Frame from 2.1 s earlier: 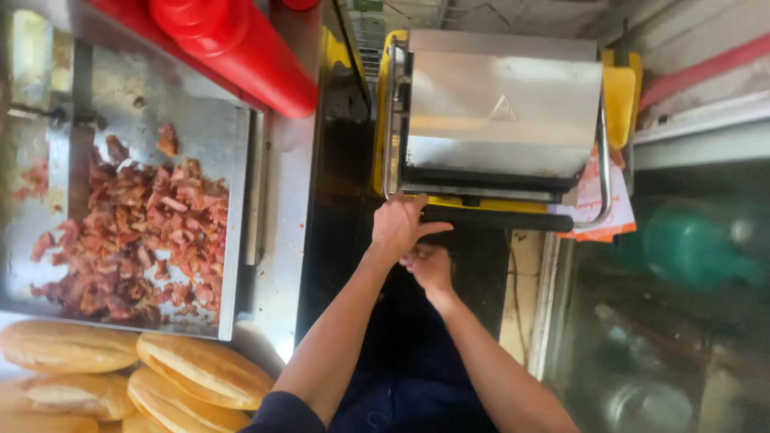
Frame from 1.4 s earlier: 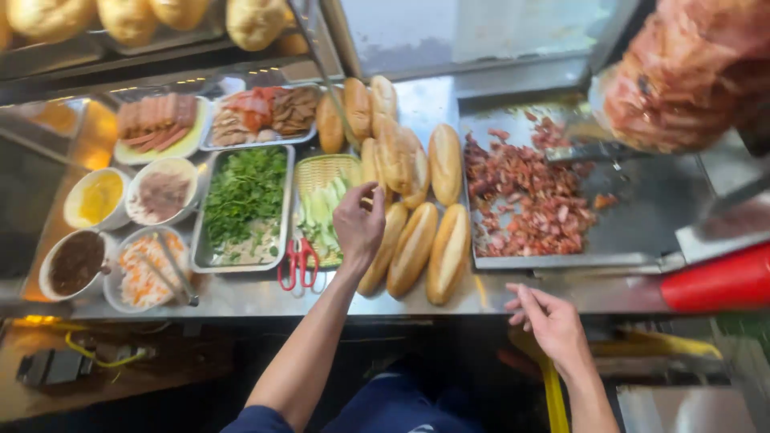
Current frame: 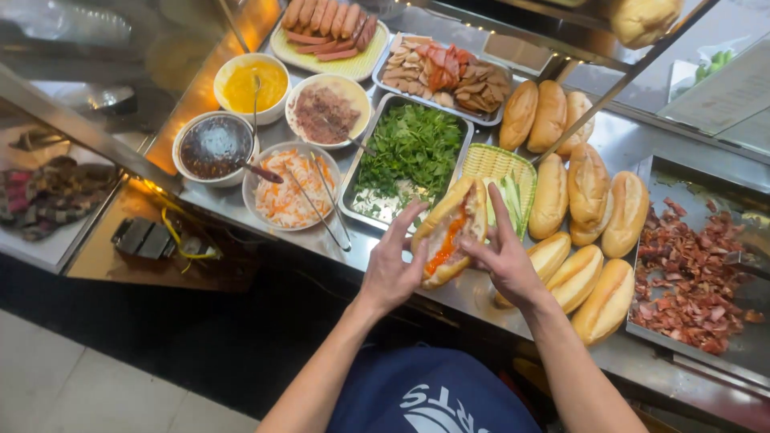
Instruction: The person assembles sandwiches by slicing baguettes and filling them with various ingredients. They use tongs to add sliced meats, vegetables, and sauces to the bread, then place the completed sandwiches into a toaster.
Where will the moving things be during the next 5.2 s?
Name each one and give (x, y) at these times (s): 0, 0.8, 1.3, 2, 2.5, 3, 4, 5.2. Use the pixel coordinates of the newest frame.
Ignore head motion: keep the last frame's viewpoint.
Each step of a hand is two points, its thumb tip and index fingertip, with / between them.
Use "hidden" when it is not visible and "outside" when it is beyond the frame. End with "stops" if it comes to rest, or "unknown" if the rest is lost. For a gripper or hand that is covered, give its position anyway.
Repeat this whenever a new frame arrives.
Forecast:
split baguette sandwich: (450, 231) (255, 239) (312, 212) (375, 184) (333, 213) (374, 201) (386, 184) (397, 191)
metal tongs: (322, 204) (312, 191) (406, 206) (441, 231) (423, 211) (469, 213) (469, 254) (487, 228)
left hand: (422, 242)/(426, 198) (286, 271)/(228, 238) (330, 245)/(290, 200) (411, 225)/(341, 172) (368, 245)/(299, 204) (401, 244)/(343, 193) (419, 232)/(355, 183) (434, 238)/(364, 179)
right hand: (461, 244)/(494, 187) (315, 228)/(341, 195) (417, 230)/(423, 205) (455, 266)/(462, 229) (436, 235)/(437, 214) (480, 249)/(487, 219) (488, 284)/(488, 254) (496, 255)/(503, 234)

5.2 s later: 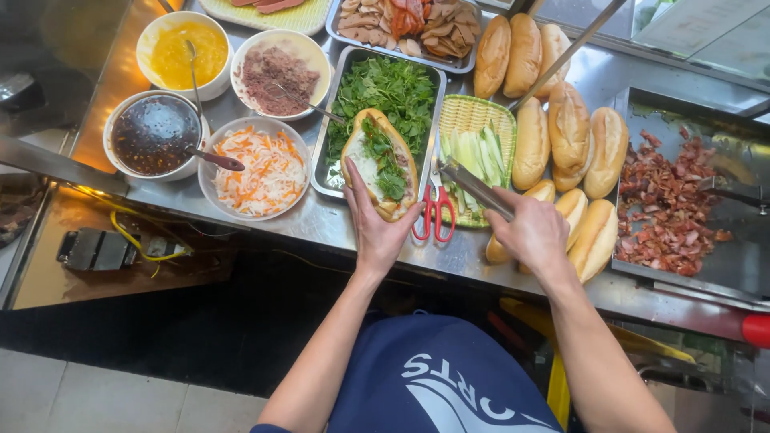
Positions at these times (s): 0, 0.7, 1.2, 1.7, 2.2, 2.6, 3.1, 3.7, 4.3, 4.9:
split baguette sandwich: (380, 164) (384, 170) (374, 174) (372, 151) (332, 175) (332, 170) (383, 120) (385, 88) (369, 71) (352, 48)
metal tongs: (478, 189) (482, 202) (471, 199) (492, 202) (430, 185) (456, 177) (487, 100) (459, 62) (437, 26) (430, 50)
pale pork roll slice: hidden hidden hidden hidden hidden hidden hidden (420, 25) (369, 50) (345, 24)
left hand: (425, 209)/(341, 155) (415, 223)/(353, 152) (405, 226)/(342, 156) (405, 200)/(338, 139) (370, 227)/(298, 167) (371, 213)/(298, 165) (430, 169)/(341, 111) (426, 132)/(348, 77) (409, 121)/(335, 62) (401, 81)/(312, 41)
right hand: (489, 215)/(493, 192) (492, 237)/(504, 207) (487, 227)/(486, 205) (504, 242)/(512, 209) (463, 201)/(447, 186) (476, 195)/(473, 170) (496, 137)/(503, 107) (469, 92)/(475, 83) (440, 51)/(451, 34) (434, 81)/(449, 58)

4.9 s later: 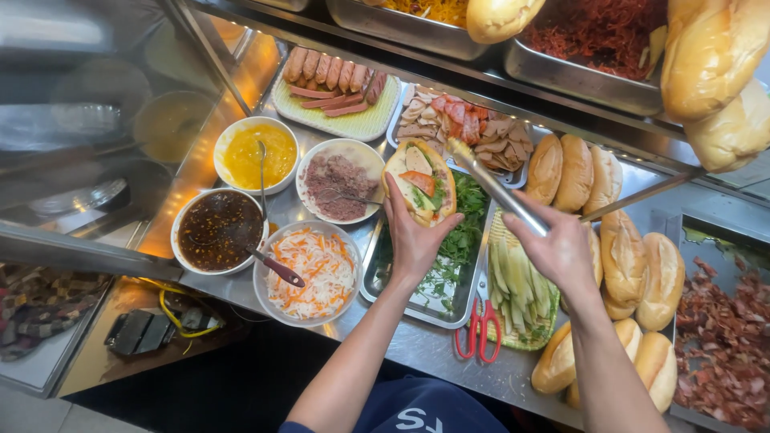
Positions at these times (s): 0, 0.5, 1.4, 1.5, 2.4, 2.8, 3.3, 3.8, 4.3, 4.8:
split baguette sandwich: (421, 183) (346, 199) (353, 195) (350, 197) (284, 199) (239, 177) (260, 184) (219, 306) (227, 322) (229, 296)
metal tongs: (496, 189) (450, 139) (435, 143) (441, 142) (381, 125) (370, 127) (342, 225) (354, 287) (365, 278) (357, 318)
pale pork roll slice: (417, 161) (344, 176) (351, 172) (346, 174) (276, 170) (230, 150) hidden hidden hidden hidden
red-edged pork slice: (417, 182) (345, 200) (353, 195) (348, 197) hidden hidden hidden hidden hidden hidden
pink sausage strip: hidden hidden hidden hidden hidden (314, 122) (250, 197) (222, 321) (227, 333) (230, 306)
left hand: (467, 220)/(382, 170) (391, 237)/(304, 187) (399, 235)/(311, 180) (396, 236)/(310, 183) (331, 237)/(243, 192) (237, 212)/(201, 173) (270, 233)/(221, 194) (238, 348)/(168, 320) (240, 360)/(181, 325) (236, 334)/(187, 291)
right hand: (499, 221)/(513, 196) (464, 154)/(463, 140) (444, 167)/(442, 152) (452, 169)/(451, 151) (394, 141)/(394, 118) (368, 156)/(371, 129) (349, 267)/(349, 225) (383, 321)/(374, 292) (379, 311)/(376, 282) (362, 361)/(364, 328)

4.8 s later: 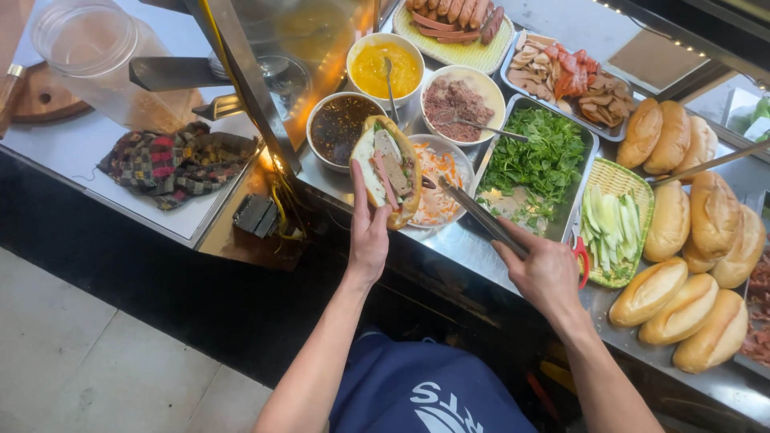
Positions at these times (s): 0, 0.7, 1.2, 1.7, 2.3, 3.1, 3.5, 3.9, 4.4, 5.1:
split baguette sandwich: (386, 171) (391, 165) (417, 174) (405, 175) (428, 170) (328, 197) (311, 198) (320, 176) (331, 133) (330, 148)
metal tongs: (484, 216) (455, 202) (477, 190) (489, 208) (469, 196) (513, 211) stops
sauce ladle with brown handle: (426, 182) (426, 182) (426, 182) (426, 182) (426, 182) (426, 182) (355, 122) (390, 100) (411, 137) (377, 109)
left hand: (386, 207)/(350, 160) (394, 204)/(355, 159) (418, 217)/(382, 168) (407, 216)/(366, 169) (433, 216)/(386, 169) (343, 235)/(289, 195) (322, 234)/(273, 193) (326, 209)/(286, 169) (343, 161)/(295, 123) (337, 195)/(287, 138)
right hand: (496, 247)/(500, 220) (472, 237)/(478, 201) (494, 235)/(506, 191) (503, 253)/(517, 213) (481, 244)/(496, 208) (428, 198)/(445, 171) (424, 131)/(421, 119) (475, 110)/(474, 101) (515, 150)/(510, 145) (494, 160)/(493, 142)

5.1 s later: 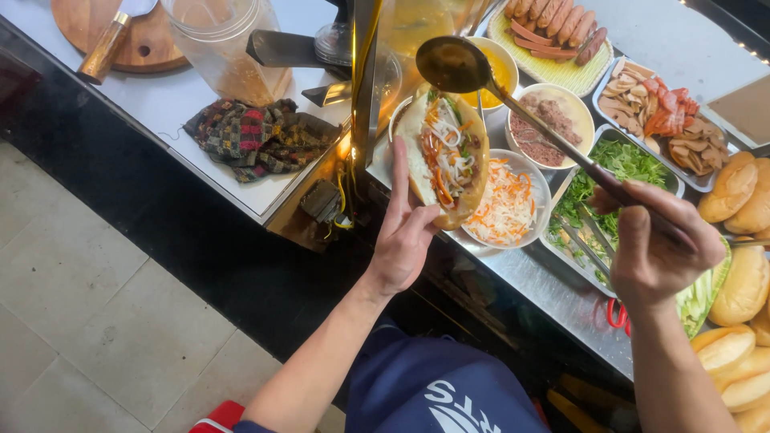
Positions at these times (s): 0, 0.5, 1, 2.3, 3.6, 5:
split baguette sandwich: (443, 156) (401, 177) (482, 191) outside outside hidden
sauce ladle with brown handle: (559, 142) (495, 159) hidden hidden hidden (480, 184)
left hand: (441, 207)/(398, 138) (395, 223)/(360, 164) (464, 240)/(438, 172) outside outside outside
right hand: (629, 206)/(628, 185) (514, 200)/(517, 184) (516, 220)/(521, 201) outside outside outside

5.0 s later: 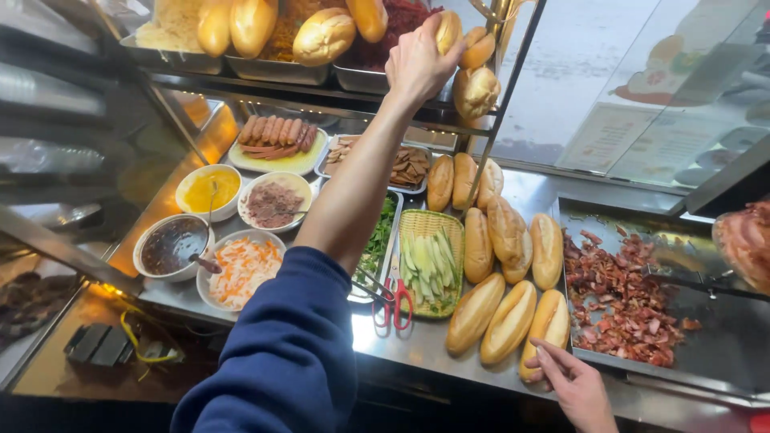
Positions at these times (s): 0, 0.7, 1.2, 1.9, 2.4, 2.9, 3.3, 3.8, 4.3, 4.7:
split baguette sandwich: (446, 34) (365, 281) (318, 288) (299, 271) (311, 262) (299, 255) (296, 274) (316, 261) (327, 260) (348, 266)
metal tongs: (373, 286) (373, 286) (373, 286) (383, 246) (389, 255) (376, 265) (385, 264) (360, 264) (426, 267) (440, 268)
left hand: (466, 38)/(442, 15) (349, 292)/(345, 250) (333, 320)/(311, 283) (308, 302)/(292, 261) (329, 294)/(297, 250) (327, 286)/(276, 245) (322, 304)/(274, 263) (344, 292)/(293, 250) (353, 289)/(305, 247) (370, 295)/(326, 254)
right hand: (542, 357)/(532, 341) (380, 295)/(401, 243) (349, 291)/(362, 251) (391, 258)/(392, 249) (401, 274)/(402, 256) (385, 290)/(393, 266) (395, 278)/(397, 263) (369, 288)/(373, 261) (437, 283)/(439, 267) (450, 285)/(453, 270)

